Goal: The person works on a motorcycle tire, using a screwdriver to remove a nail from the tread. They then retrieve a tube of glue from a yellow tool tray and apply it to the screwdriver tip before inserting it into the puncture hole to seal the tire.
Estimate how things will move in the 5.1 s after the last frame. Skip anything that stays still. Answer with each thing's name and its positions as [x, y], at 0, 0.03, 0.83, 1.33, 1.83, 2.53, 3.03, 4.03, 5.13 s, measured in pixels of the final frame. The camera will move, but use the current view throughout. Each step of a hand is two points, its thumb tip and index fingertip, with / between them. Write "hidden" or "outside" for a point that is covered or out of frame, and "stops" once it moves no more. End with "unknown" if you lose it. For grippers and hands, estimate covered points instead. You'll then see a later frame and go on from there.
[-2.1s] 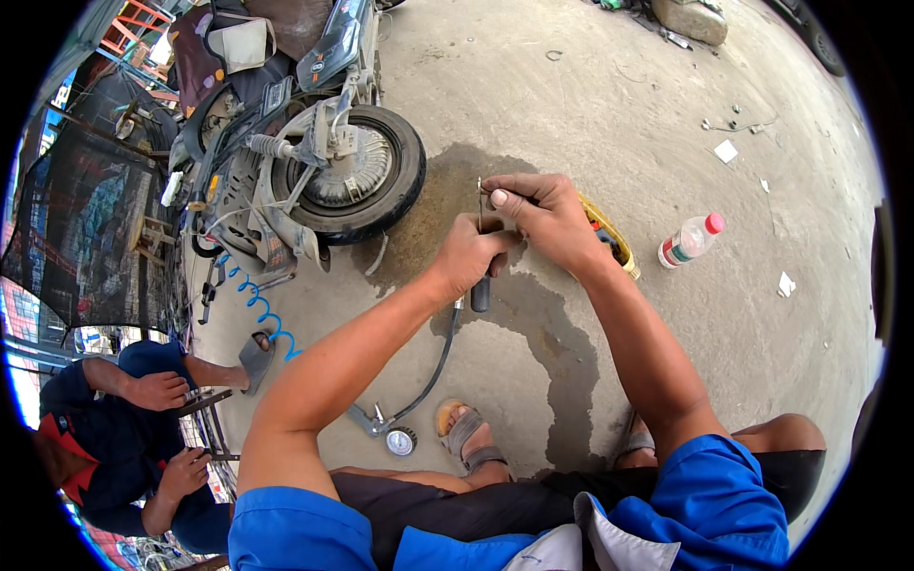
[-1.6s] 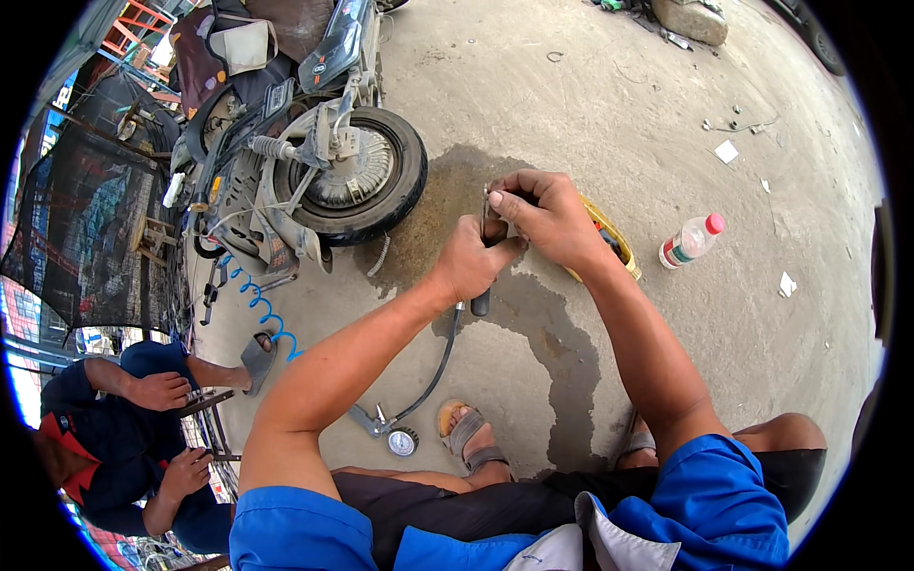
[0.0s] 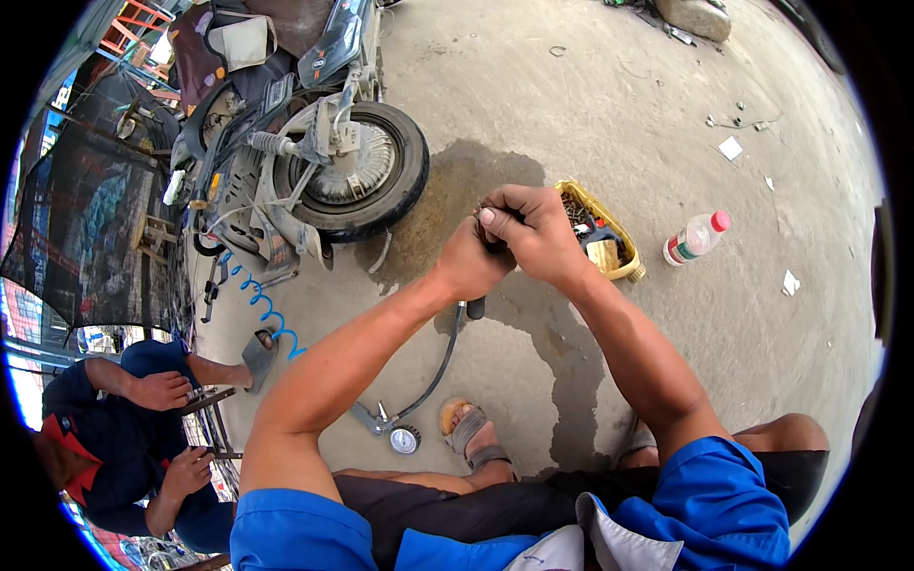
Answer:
dark T-handle tire plug insertion tool: [478, 271] [477, 272] [479, 277] [477, 275] [477, 259] [478, 259] [477, 266] [463, 258] [481, 271]
left hand: [519, 249]/[524, 230] [521, 249]/[525, 229] [523, 256]/[519, 259] [509, 260]/[516, 256] [501, 237]/[498, 243] [506, 236]/[498, 245] [503, 247]/[505, 236] [479, 226]/[468, 240] [513, 249]/[502, 267]
right hand: [487, 214]/[485, 215] [487, 213]/[486, 215] [489, 213]/[491, 217] [487, 212]/[489, 222] [490, 194]/[481, 199] [488, 203]/[482, 202] [482, 212]/[480, 202] [495, 191]/[487, 187] [493, 217]/[501, 226]

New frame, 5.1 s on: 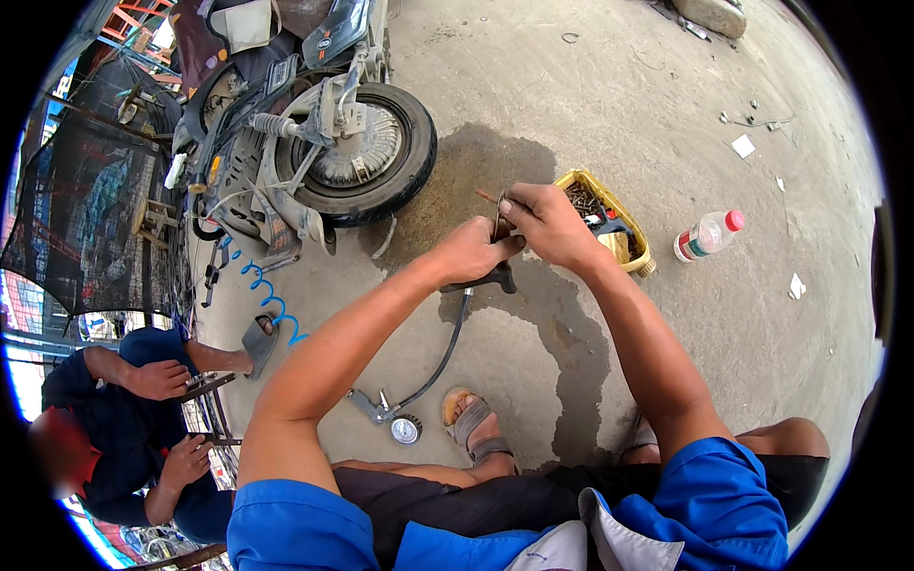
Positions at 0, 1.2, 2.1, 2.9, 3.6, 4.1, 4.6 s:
dark T-handle tire plug insertion tool: [488, 260] [483, 244] [499, 237] [504, 233] [511, 233] [512, 241] [511, 241]
brown rubber tire plug strip: [491, 198] [499, 157] [494, 147] [499, 144] [511, 144] stops
left hand: [522, 238]/[510, 255] [523, 193]/[500, 224] [527, 179]/[514, 212] [529, 169]/[516, 206] [538, 175]/[528, 207] [538, 180]/[527, 214] [534, 181]/[527, 214]
right hand: [503, 204]/[511, 214] [517, 158]/[521, 190] [519, 132]/[509, 163] [536, 126]/[530, 162] [540, 128]/[541, 164] [543, 131]/[542, 169] [533, 129]/[528, 169]

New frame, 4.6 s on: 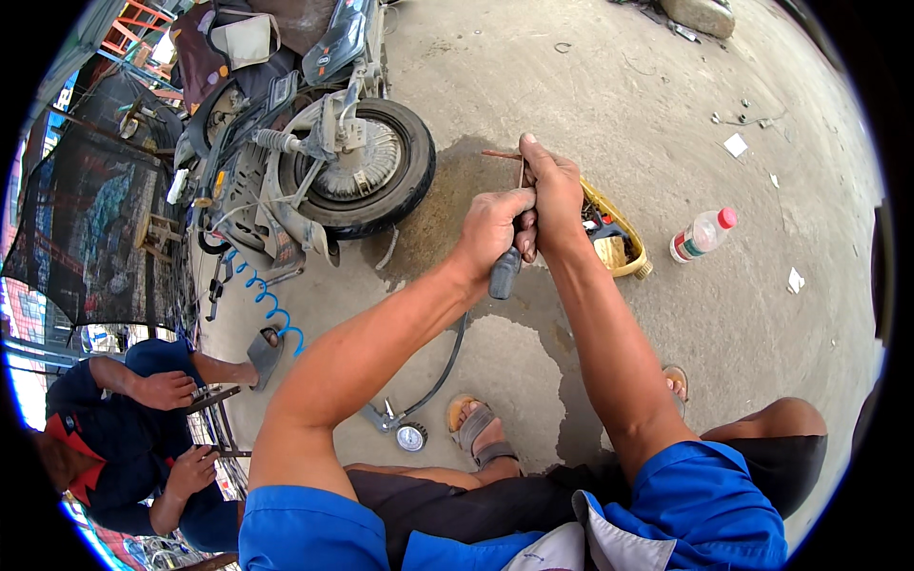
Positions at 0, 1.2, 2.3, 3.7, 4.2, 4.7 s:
dark T-handle tire plug insertion tool: [510, 247] [512, 250] [514, 253] [506, 232] [506, 229] [597, 168]
brown rubber tire plug strip: [506, 154] [514, 157] [517, 156] [484, 176] [491, 178] [578, 156]
left hand: [530, 189]/[525, 221] [531, 189]/[525, 224] [531, 185]/[530, 225] [508, 194]/[515, 196] [512, 193]/[519, 173] [517, 211]/[493, 183]
right hand: [528, 139]/[525, 177] [539, 135]/[532, 176] [545, 135]/[527, 174] [479, 223]/[480, 168] [494, 220]/[498, 185] [589, 178]/[585, 163]

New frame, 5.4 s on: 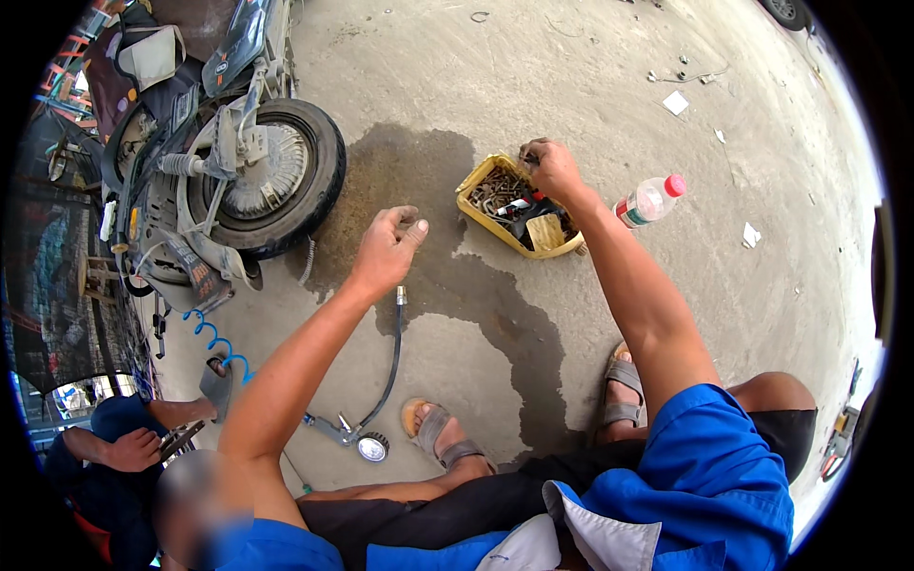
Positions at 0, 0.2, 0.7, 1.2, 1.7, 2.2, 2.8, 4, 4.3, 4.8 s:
black T-handle tire reamer: [536, 213] [536, 213] [523, 226] [502, 208] [427, 237] [417, 233] [406, 242] [400, 250] [394, 244] [395, 241]
red and white glue tube: [520, 203] [520, 203] hidden hidden hidden [520, 207] [493, 206] [448, 223] [447, 216] [450, 205]
left hand: [423, 224]/[412, 212] [423, 228]/[412, 216] [428, 235]/[421, 226] [447, 242]/[439, 230] [428, 256]/[431, 240] [424, 245]/[429, 224] [416, 232]/[424, 241] [414, 203]/[413, 229] [407, 199]/[409, 221] [406, 196]/[409, 216]
right hand: [531, 166]/[520, 153] [545, 165]/[542, 158] [528, 203]/[526, 201] [502, 210]/[506, 193] [496, 224]/[497, 221] [525, 207]/[525, 206] [499, 209]/[503, 198] [444, 224]/[447, 213] [455, 199]/[452, 212] [463, 201]/[456, 195]

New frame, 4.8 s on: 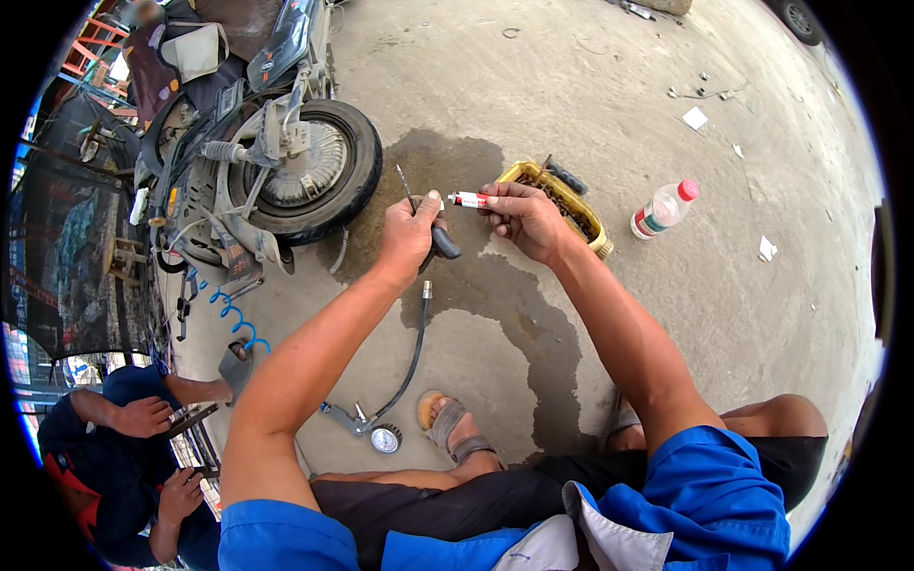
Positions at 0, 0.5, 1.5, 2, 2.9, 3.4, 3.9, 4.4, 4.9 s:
red and white glue tube: [477, 201] [514, 163] [571, 167] stops
left hand: [437, 192]/[439, 212] [443, 201]/[442, 222] [449, 206]/[446, 228] stops
right hand: [489, 200]/[483, 195] [535, 165]/[527, 161] [575, 162]/[578, 162] [573, 163]/[575, 160] stops

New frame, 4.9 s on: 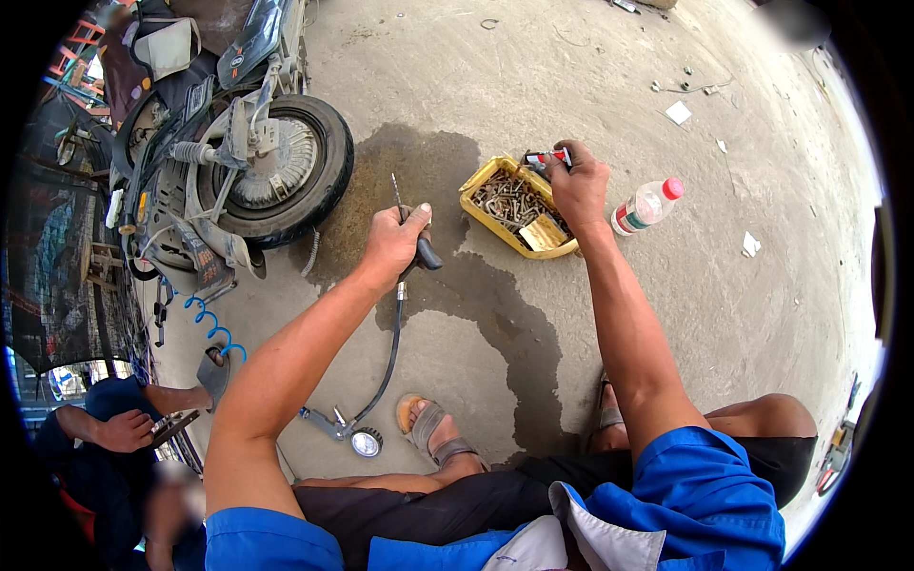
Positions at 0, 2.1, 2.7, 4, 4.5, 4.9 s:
black T-handle tire reamer: [413, 233] [415, 235] [415, 235] [427, 246] [440, 254] [440, 254]
red and white glue tube: [548, 157] [538, 173] [538, 175] [482, 184] [462, 187] [464, 187]
left hand: [430, 206]/[426, 228] [433, 207]/[428, 229] [433, 208]/[428, 230] [447, 219]/[439, 240] [460, 235]/[446, 251] [460, 234]/[445, 252]
right hand: [551, 157]/[557, 149] [547, 171]/[552, 173] [545, 176]/[550, 177] [499, 179]/[505, 181] [478, 181]/[485, 182] [480, 179]/[485, 181]

